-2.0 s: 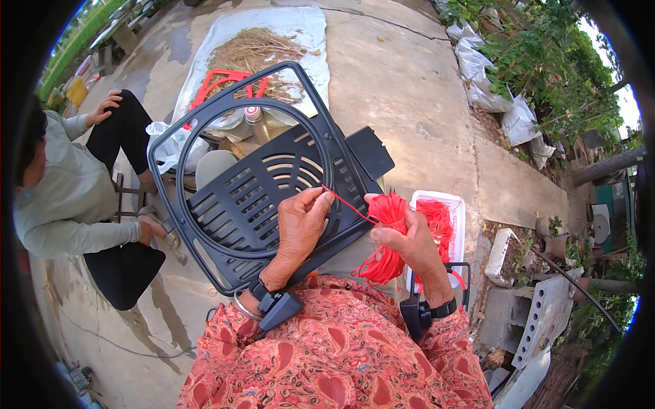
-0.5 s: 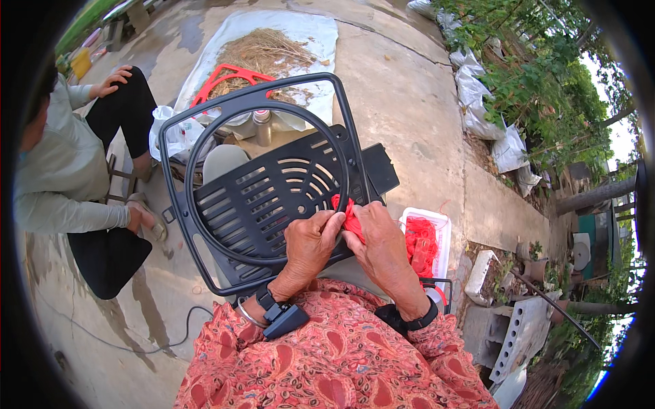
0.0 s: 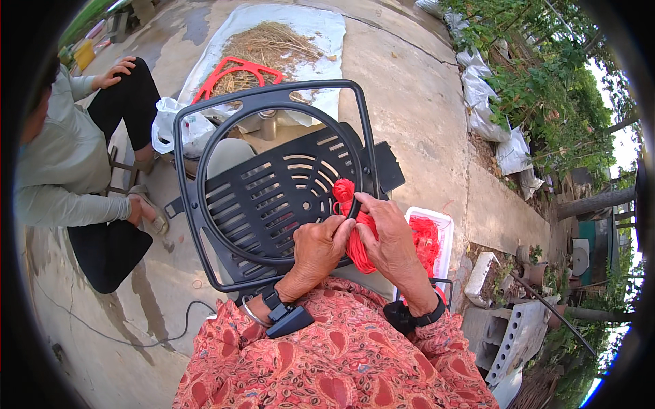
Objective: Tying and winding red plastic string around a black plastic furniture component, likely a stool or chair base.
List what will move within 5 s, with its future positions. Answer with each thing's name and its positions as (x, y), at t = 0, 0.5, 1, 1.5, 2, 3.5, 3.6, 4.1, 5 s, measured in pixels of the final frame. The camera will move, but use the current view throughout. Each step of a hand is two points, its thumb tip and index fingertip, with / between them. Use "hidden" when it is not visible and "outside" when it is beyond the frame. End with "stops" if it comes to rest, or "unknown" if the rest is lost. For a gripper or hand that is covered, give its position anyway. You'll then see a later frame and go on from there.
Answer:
black plastic frame with ring: (278, 182) (285, 181) (285, 181) (278, 178) (273, 172) (287, 176) (291, 177) (303, 192) (311, 206)
bundle of red plastic string: (357, 229) (355, 229) (322, 180) (500, 273) (469, 298) (421, 262) (402, 251) (406, 247) (405, 265)
left hand: (352, 222)/(346, 221) (352, 224)/(344, 229) (351, 227)/(344, 227) (351, 210)/(345, 213) (346, 202)/(341, 206) (353, 206)/(348, 228) (356, 211)/(351, 233) (364, 226)/(365, 242) (370, 248)/(367, 260)
right hand: (361, 220)/(363, 203) (336, 201)/(349, 190) (316, 189)/(325, 164) (518, 251)/(504, 250) (478, 286)/(474, 285) (410, 255)/(414, 240) (395, 247)/(396, 234) (395, 243)/(404, 234) (397, 257)/(403, 251)

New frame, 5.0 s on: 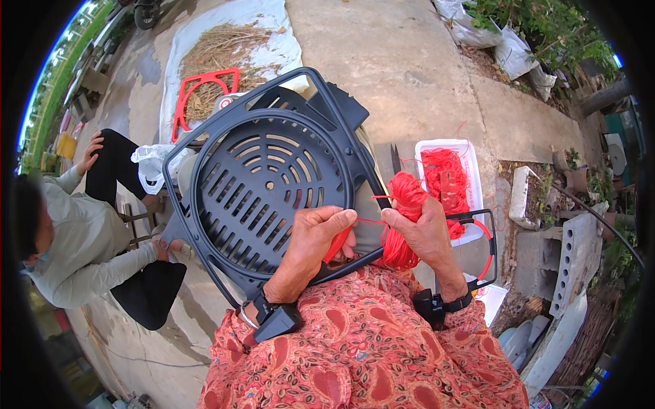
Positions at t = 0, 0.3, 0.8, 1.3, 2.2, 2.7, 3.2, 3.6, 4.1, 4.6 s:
black plastic frame with ring: (272, 190) (271, 189) (271, 190) (276, 187) (227, 172) (207, 167) (202, 173) (215, 180) (241, 176) (247, 175)
bundle of red plastic string: (403, 218) (411, 212) (416, 223) (423, 233) (427, 203) (373, 253) (313, 192) (311, 180) (336, 202) (278, 160)
left hand: (352, 212)/(355, 225) (352, 208)/(353, 223) (342, 202)/(352, 223) (348, 214)/(355, 228) (308, 191)/(300, 211) (307, 192)/(297, 207) (306, 183)/(297, 196) (307, 180)/(300, 194) (324, 190)/(318, 195) (328, 194)/(321, 197)
right hand: (389, 211)/(396, 202) (384, 213)/(398, 192) (394, 226)/(403, 212) (404, 236)/(413, 233) (392, 218)/(399, 201) (366, 257)/(365, 224) (313, 199)/(317, 180) (319, 190)/(312, 163) (301, 174)/(307, 156) (279, 176)/(275, 149)

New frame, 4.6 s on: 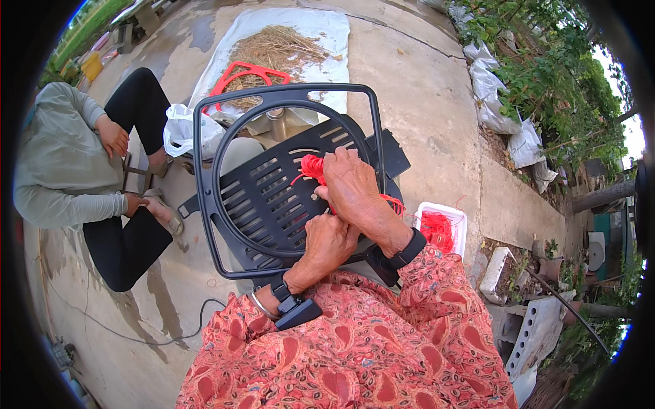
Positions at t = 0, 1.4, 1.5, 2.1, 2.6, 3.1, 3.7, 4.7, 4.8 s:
black plastic frame with ring: (292, 178) (279, 180) (280, 179) (280, 180) (278, 179) (269, 176) (280, 181) (290, 185) (290, 185)
bundle of red plastic string: (325, 176) (416, 243) (382, 239) (401, 248) (399, 251) (388, 246) (367, 223) (370, 244) (370, 244)
left hand: (359, 221)/(350, 221) (351, 209)/(347, 214) (353, 209)/(350, 212) (359, 209)/(351, 228) (360, 208)/(357, 223) (361, 217)/(347, 228) (361, 224)/(349, 229) stops
right hand: (320, 190)/(328, 166) (408, 237)/(407, 222) (375, 235)/(378, 223) (388, 239)/(394, 227) (391, 248)/(400, 226) (377, 245)/(390, 231) (374, 234)/(378, 214) (344, 204)/(350, 194) (343, 203)/(350, 193)

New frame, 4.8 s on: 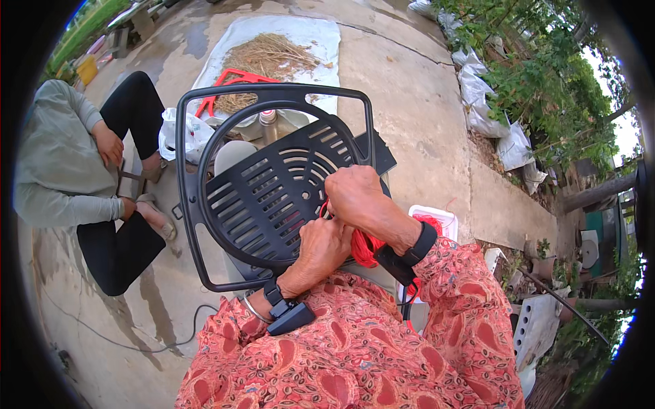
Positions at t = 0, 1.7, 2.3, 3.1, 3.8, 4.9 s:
bundle of red plastic string: (360, 240) (305, 169) (293, 161) (524, 298) (385, 236) (381, 232)
left hand: (351, 224)/(342, 228) (343, 227)/(326, 237) (350, 226)/(335, 234) (351, 203)/(350, 215) (350, 207)/(350, 213) (357, 210)/(350, 223)
right hand: (333, 201)/(339, 191) (200, 264)/(176, 276) (288, 169)/(295, 148) (543, 279)/(538, 279) (372, 230)/(373, 230) (368, 228)/(373, 209)

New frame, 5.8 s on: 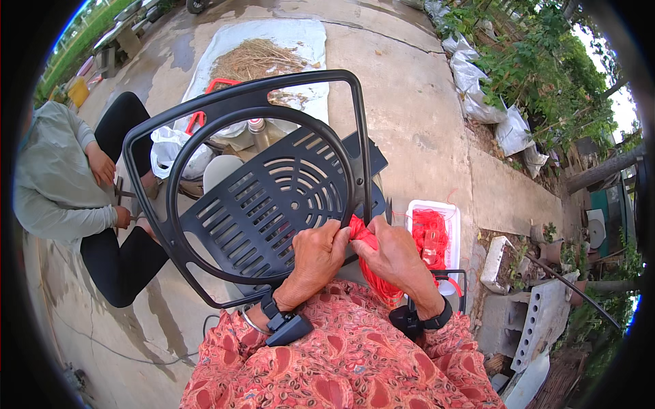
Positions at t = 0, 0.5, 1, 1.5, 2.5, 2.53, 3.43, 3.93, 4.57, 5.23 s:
black plastic frame with ring: (260, 192) (259, 194) (264, 195) (273, 191) (275, 204) (275, 204) (274, 193) (274, 195) (253, 190) (258, 210)
bundle of red plastic string: (370, 254) (367, 258) (351, 228) (365, 247) (292, 164) (294, 160) (501, 275) (404, 257) (347, 226) (343, 227)
left hand: (350, 227)/(337, 237) (345, 226)/(333, 238) (345, 223)/(332, 234) (351, 223)/(342, 224) (349, 233)/(337, 240) (351, 235)/(337, 243) (341, 206)/(351, 226) (347, 214)/(348, 233) (343, 207)/(331, 219) (339, 215)/(329, 230)
right hand: (356, 244)/(373, 234) (367, 252)/(376, 240) (356, 226)/(356, 209) (336, 197)/(336, 192) (291, 156)/(294, 146) (293, 144)/(291, 139) (505, 250)/(498, 252) (407, 251)/(402, 230) (345, 230)/(354, 219) (347, 225)/(348, 207)

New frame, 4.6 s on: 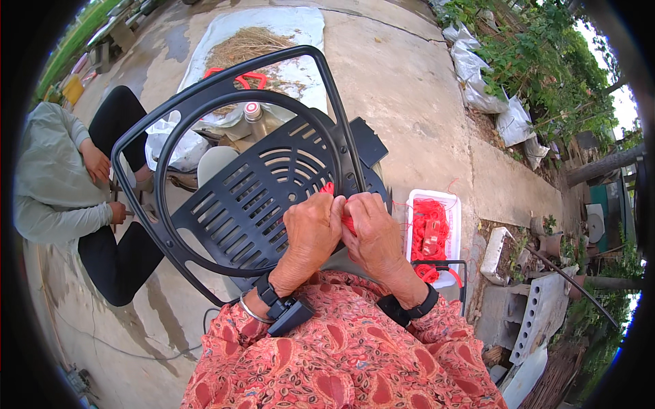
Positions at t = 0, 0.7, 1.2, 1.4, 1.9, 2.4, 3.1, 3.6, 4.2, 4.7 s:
black plastic frame with ring: (249, 181) (255, 202) (276, 200) (277, 200) (276, 199) (264, 198) (277, 199) (268, 201) (253, 175) (253, 183)
bundle of red plastic string: (346, 217) (342, 218) (365, 246) (342, 216) (308, 168) (523, 260) (475, 252) (397, 240) (345, 208) (342, 214)
left hand: (342, 197)/(329, 210) (338, 206)/(328, 221) (354, 220)/(342, 229) (360, 224)/(349, 231) (354, 222)/(347, 226) (348, 210)/(348, 225) (352, 219)/(361, 231) (342, 217)/(350, 229) (334, 200)/(327, 197) (330, 202)/(323, 206)
right hand: (344, 221)/(353, 210) (346, 217)/(347, 198) (335, 191)/(337, 186) (312, 173)/(315, 164) (297, 170)/(299, 154) (537, 236)/(533, 237) (476, 233)/(476, 229) (389, 236)/(395, 212) (340, 219)/(348, 194) (350, 223)/(354, 208)

